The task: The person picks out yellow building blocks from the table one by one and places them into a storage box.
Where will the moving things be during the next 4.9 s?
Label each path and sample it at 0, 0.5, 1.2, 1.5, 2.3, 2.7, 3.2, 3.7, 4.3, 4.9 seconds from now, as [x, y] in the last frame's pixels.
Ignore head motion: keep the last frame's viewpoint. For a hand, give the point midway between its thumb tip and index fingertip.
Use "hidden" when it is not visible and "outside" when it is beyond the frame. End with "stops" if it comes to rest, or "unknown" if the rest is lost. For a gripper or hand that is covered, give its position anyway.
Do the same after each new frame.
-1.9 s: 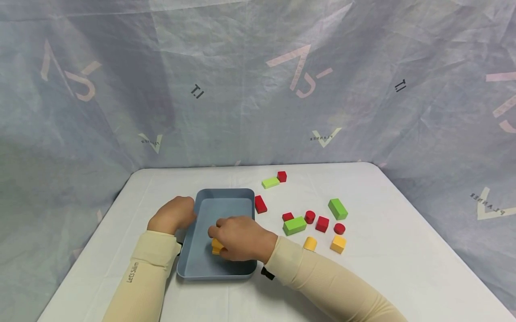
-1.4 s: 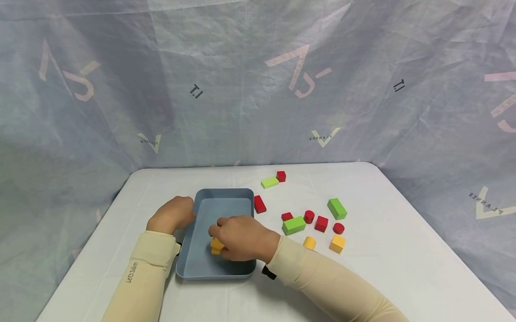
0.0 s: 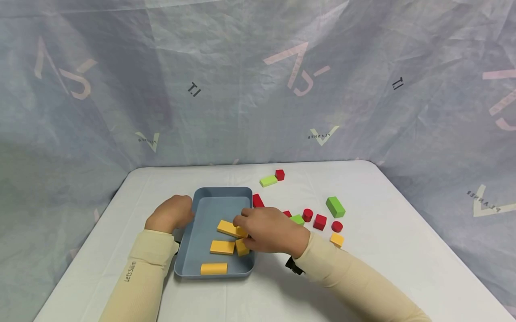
right hand: [241, 234] [250, 235] [263, 236] [268, 237] [284, 244] [290, 246] [296, 246] [298, 252] stops

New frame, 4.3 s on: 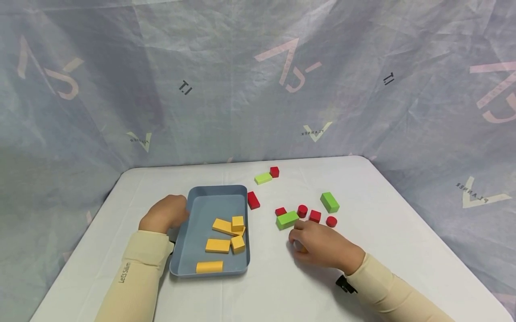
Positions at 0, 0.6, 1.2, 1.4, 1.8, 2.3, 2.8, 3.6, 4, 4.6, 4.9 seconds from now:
yellow cylinder block: [301, 249] [296, 245] [291, 242] [289, 242] [281, 240] [272, 236] [263, 232] [245, 230] [236, 233] [231, 235] [229, 236]
right hand: [295, 251] [296, 248] [287, 252] [284, 253] [277, 249] [267, 239] [256, 239] [240, 237] [234, 239] [229, 238] [228, 239]

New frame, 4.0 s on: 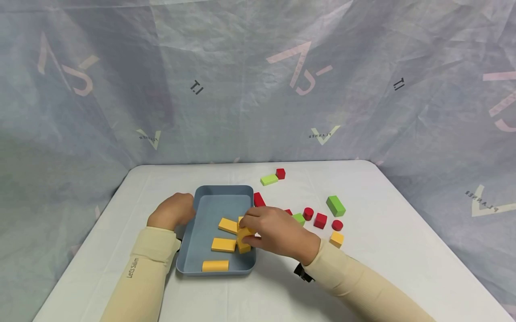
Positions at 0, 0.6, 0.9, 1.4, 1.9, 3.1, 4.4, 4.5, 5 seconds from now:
yellow cylinder block: [246, 233] [240, 235] [239, 236] [235, 235] [231, 232] stops
right hand: [242, 239] [236, 238] [235, 239] [230, 236] [224, 235] [218, 233] [221, 231] [221, 231] [227, 233]

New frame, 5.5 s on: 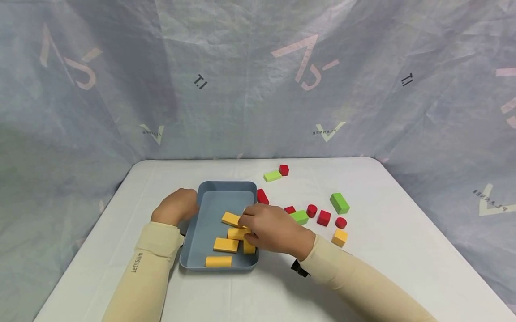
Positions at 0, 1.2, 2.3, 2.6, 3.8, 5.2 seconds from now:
right hand: [244, 232] [267, 233] [288, 238] [296, 238] [310, 239] [335, 233]

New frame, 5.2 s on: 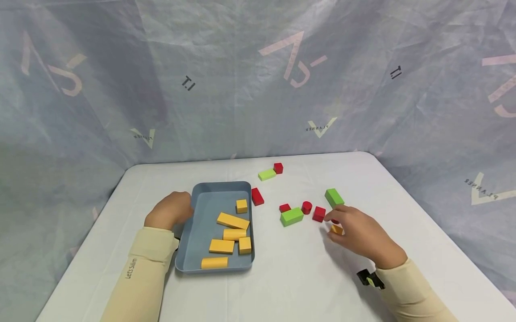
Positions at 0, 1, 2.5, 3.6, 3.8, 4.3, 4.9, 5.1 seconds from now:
yellow cube block: [336, 230] [335, 233] [328, 228] [304, 222] [299, 221] [291, 216] [281, 209] [277, 210]
right hand: [329, 229] [330, 238] [326, 233] [302, 226] [298, 224] [287, 220] [278, 214] [275, 214]

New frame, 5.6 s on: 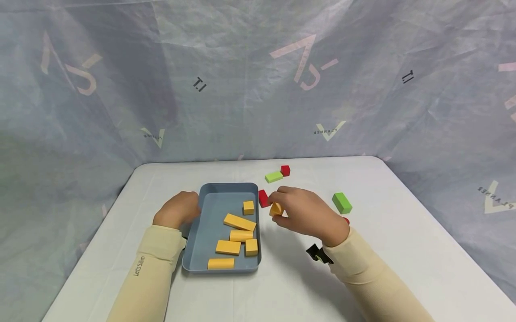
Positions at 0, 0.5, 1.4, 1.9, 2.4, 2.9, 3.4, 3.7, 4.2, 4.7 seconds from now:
yellow cube block: [277, 209] [271, 208] [255, 205] [251, 209] [250, 209] [249, 213] [247, 217] stops
right hand: [273, 216] [269, 214] [252, 210] [248, 214] [247, 214] [245, 218] [244, 221] stops

